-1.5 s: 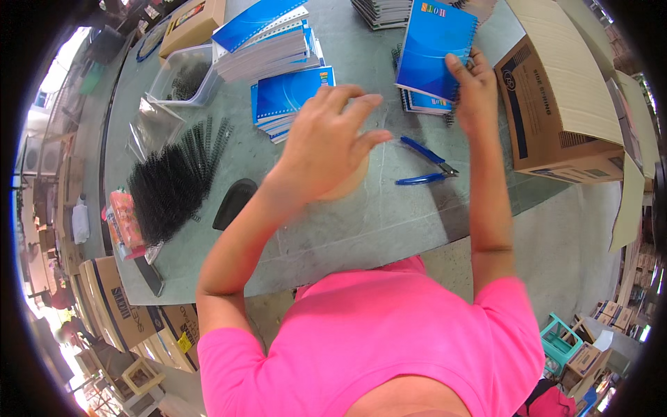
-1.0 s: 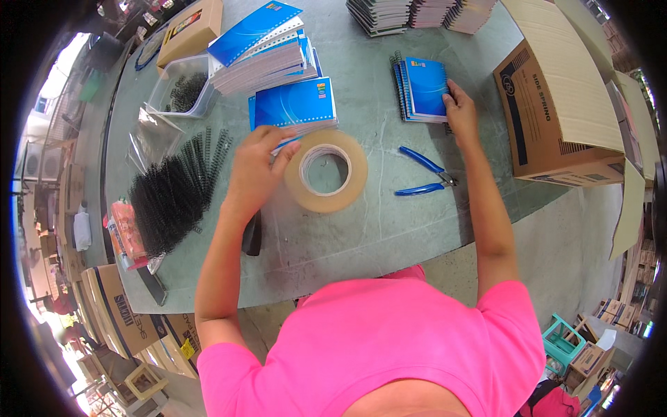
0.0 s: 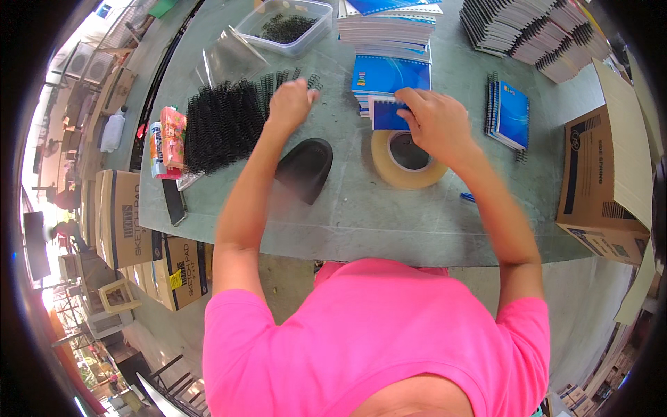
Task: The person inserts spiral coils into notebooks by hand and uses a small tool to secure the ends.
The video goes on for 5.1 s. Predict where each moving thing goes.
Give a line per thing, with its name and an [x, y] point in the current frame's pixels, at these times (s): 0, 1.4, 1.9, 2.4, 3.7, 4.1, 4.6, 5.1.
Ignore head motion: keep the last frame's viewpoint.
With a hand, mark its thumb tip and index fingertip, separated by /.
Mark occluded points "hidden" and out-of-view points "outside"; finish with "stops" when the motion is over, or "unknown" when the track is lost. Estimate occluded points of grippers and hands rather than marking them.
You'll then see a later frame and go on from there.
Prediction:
black rubber pad: [305, 169] [305, 169] [305, 169] [305, 169] [305, 169] [353, 138] [363, 105] [386, 108]
black spiral coil: [304, 85] [291, 148] [316, 131] [348, 111] [324, 98] hidden hidden hidden
left hand: [317, 97]/[305, 90] [342, 133]/[344, 94] [353, 140]/[354, 102] [363, 115]/[353, 107] [375, 140]/[367, 119] [342, 121]/[350, 96] [355, 96]/[362, 80] [379, 96]/[390, 82]
right hand: [404, 110]/[401, 98] [395, 106]/[398, 92] [385, 108]/[391, 101] [390, 104]/[391, 97] [375, 100]/[377, 84] [414, 108]/[412, 98] [410, 107]/[410, 100] [424, 109]/[416, 100]

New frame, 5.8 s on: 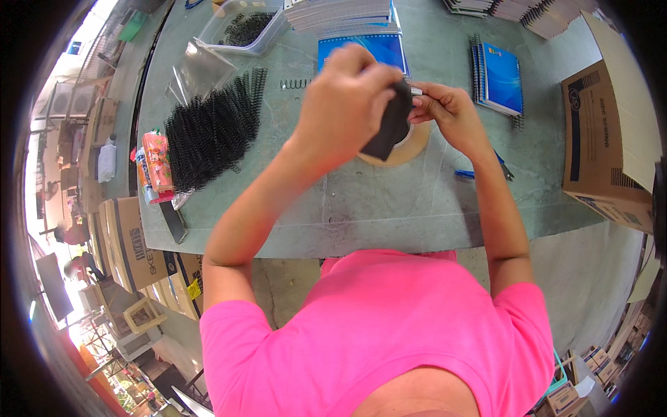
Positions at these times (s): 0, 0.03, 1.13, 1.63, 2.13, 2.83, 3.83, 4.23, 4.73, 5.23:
blue notebook: [370, 96] [370, 96] [377, 90] [378, 89] [362, 93] [459, 66] [503, 79] stops
blue notebook: [367, 50] [367, 50] [367, 50] [367, 50] [367, 50] [367, 50] [367, 50] [367, 50] [357, 39] [385, 91]
black rubber pad: [386, 120] [383, 104] [290, 162] stops
black spiral coil: [339, 83] [344, 81] [345, 87] [351, 84] [353, 81] [450, 52] [469, 65] [476, 71] stops
left hand: [384, 91]/[394, 75] [382, 84]/[391, 68] [391, 91]/[387, 81] [390, 86]/[381, 63] [415, 92]/[415, 82] [456, 106]/[464, 80] [468, 185]/[475, 187] [451, 233]/[449, 228] [342, 106]/[344, 105] [344, 101]/[345, 82]
right hand: [414, 97]/[400, 83] [415, 95]/[400, 81] [417, 80]/[399, 77] [408, 83]/[398, 75] [411, 90]/[402, 89] [470, 85]/[469, 51] outside [278, 39]/[288, 36] [379, 65]/[373, 53] [386, 90]/[384, 79]

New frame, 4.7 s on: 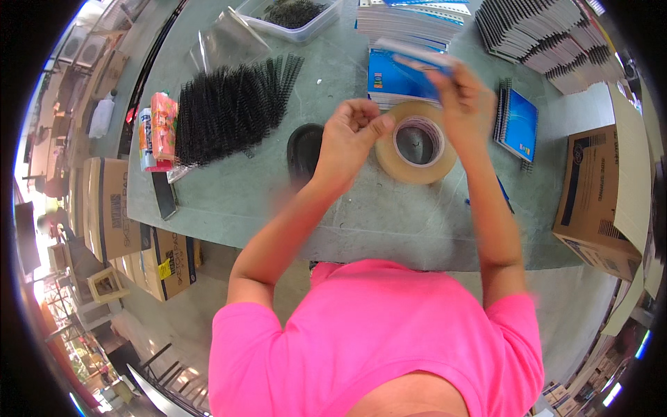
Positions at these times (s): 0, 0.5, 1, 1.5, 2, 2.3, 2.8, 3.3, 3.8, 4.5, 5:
blue notebook: [417, 58] [427, 113] [423, 106] [426, 108] [428, 107] [427, 107] [429, 110] [425, 110] [420, 109] [426, 108] [430, 111]
black rubber pad: [307, 153] [307, 153] [307, 153] [307, 153] [307, 153] [307, 153] [307, 153] [307, 153] [366, 103] [395, 98] [423, 94]
black spiral coil: hidden hidden [298, 64] [322, 87] [337, 96] [338, 102] [349, 95] [362, 91] [381, 97] [410, 96] hidden
left hand: [389, 117]/[387, 116] [383, 112]/[387, 93] [315, 71]/[302, 71] [326, 74]/[323, 67] [369, 91]/[366, 86] [383, 101]/[375, 98] [379, 96]/[367, 98] [352, 126]/[340, 110] [364, 110]/[376, 86] [389, 88]/[400, 66] [403, 68]/[411, 48]
right hand: [430, 89]/[428, 76] [431, 113]/[433, 103] [415, 101]/[417, 91] [405, 98]/[406, 89] [407, 96]/[407, 84] [408, 97]/[403, 86] [407, 105]/[404, 96] [410, 100]/[413, 83] [439, 112]/[437, 104] stops

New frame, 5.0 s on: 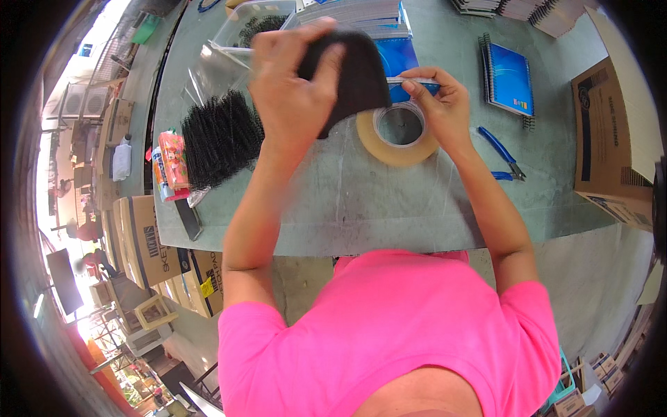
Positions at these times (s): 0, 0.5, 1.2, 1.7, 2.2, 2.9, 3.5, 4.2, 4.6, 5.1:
blue notebook: [394, 90] [400, 87] [387, 90] [390, 92] [387, 95] [384, 93] [379, 95] [381, 95] stops
black rubber pad: [349, 79] [360, 75] [358, 141] [307, 147] stops
black spiral coil: hidden hidden [353, 78] [382, 81] [385, 89] [380, 86] [374, 85] [375, 82] [379, 89] [384, 90]
left hand: [340, 59]/[337, 38] [360, 59]/[347, 43] [359, 109]/[353, 93] [382, 88]/[378, 72] [387, 92]/[383, 77] [386, 90]/[379, 76] [377, 91]/[369, 74] [382, 90]/[372, 73] [387, 93]/[379, 73] [395, 98]/[389, 81]
right hand: [401, 85]/[400, 78] [418, 77]/[411, 71] [417, 75]/[410, 65] [410, 97]/[407, 84] [403, 98]/[397, 86] [404, 91]/[397, 78] [393, 93]/[390, 78] [399, 91]/[396, 82] [403, 92]/[398, 82] [411, 97]/[406, 82]

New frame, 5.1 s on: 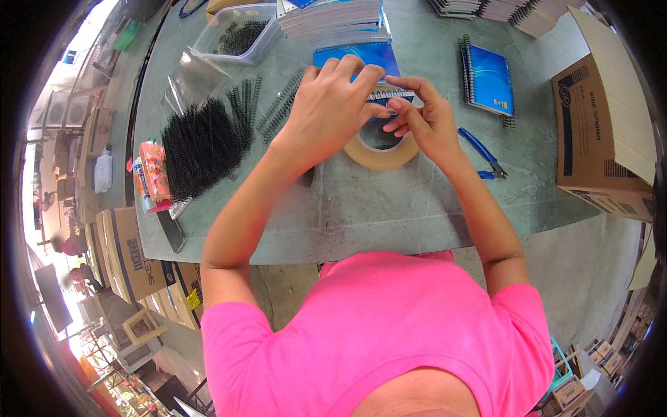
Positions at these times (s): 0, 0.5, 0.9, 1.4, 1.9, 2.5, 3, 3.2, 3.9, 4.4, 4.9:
blue notebook: [367, 102] [363, 107] [362, 107] [351, 105] [353, 104] [486, 55] [487, 77] [484, 77] [491, 78] stops
blue notebook: [356, 57] [356, 57] [356, 57] [356, 57] [356, 57] [356, 57] [356, 57] [356, 57] [356, 57] [327, 80] [359, 85]
black spiral coil: [365, 94] [360, 94] [351, 98] [350, 92] [353, 91] [503, 42] [505, 79] [505, 80] hidden hidden hidden
left hand: [376, 102]/[371, 85] [378, 98]/[374, 83] [384, 98]/[377, 84] [399, 105]/[402, 89] [398, 108]/[403, 96] [474, 64]/[458, 37] [465, 85]/[459, 62] [469, 83]/[462, 71] outside/[534, 404] outside/[489, 412] [362, 97]/[357, 80]
right hand: [392, 100]/[387, 86] [395, 99]/[391, 86] [400, 106]/[392, 94] [400, 107]/[397, 102] [401, 114]/[395, 106] [519, 75]/[514, 62] [503, 93]/[506, 78] [500, 101]/[505, 81] [337, 81]/[330, 65] [338, 88]/[331, 69] [442, 57]/[449, 33]

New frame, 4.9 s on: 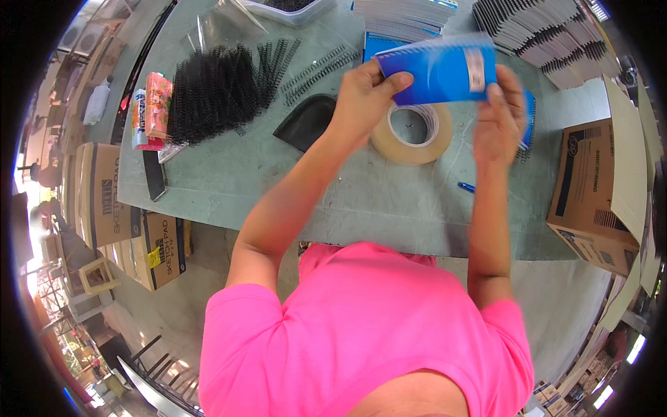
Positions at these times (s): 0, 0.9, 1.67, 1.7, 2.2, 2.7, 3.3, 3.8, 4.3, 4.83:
blue notebook: [438, 72] [435, 90] [428, 92] [427, 92] [423, 88] [419, 90] [420, 91] [409, 82] [410, 88] [416, 88]
black rubber pad: [307, 123] [307, 123] [307, 123] [307, 123] [307, 123] [307, 123] [321, 119] [328, 133] [376, 101] [396, 106]
black spiral coil: [313, 69] [344, 36] [342, 79] [341, 79] [347, 64] [345, 64] [353, 52] [344, 53] [362, 62] [372, 60]
left hand: [407, 89]/[404, 73] [343, 57]/[339, 30] [379, 83]/[370, 82] [379, 82]/[369, 81] [364, 74]/[358, 66] [358, 104]/[351, 85] [325, 114]/[319, 89] [314, 113]/[323, 77] [363, 79]/[374, 56] [389, 82]/[405, 66]
right hand: [492, 79]/[504, 61] [411, 82]/[408, 72] [405, 91]/[398, 77] [404, 91]/[397, 77] [393, 81]/[395, 65] [404, 78]/[408, 65] [433, 89]/[432, 80] [422, 78]/[421, 73] [418, 84]/[416, 79] [417, 85]/[417, 81]

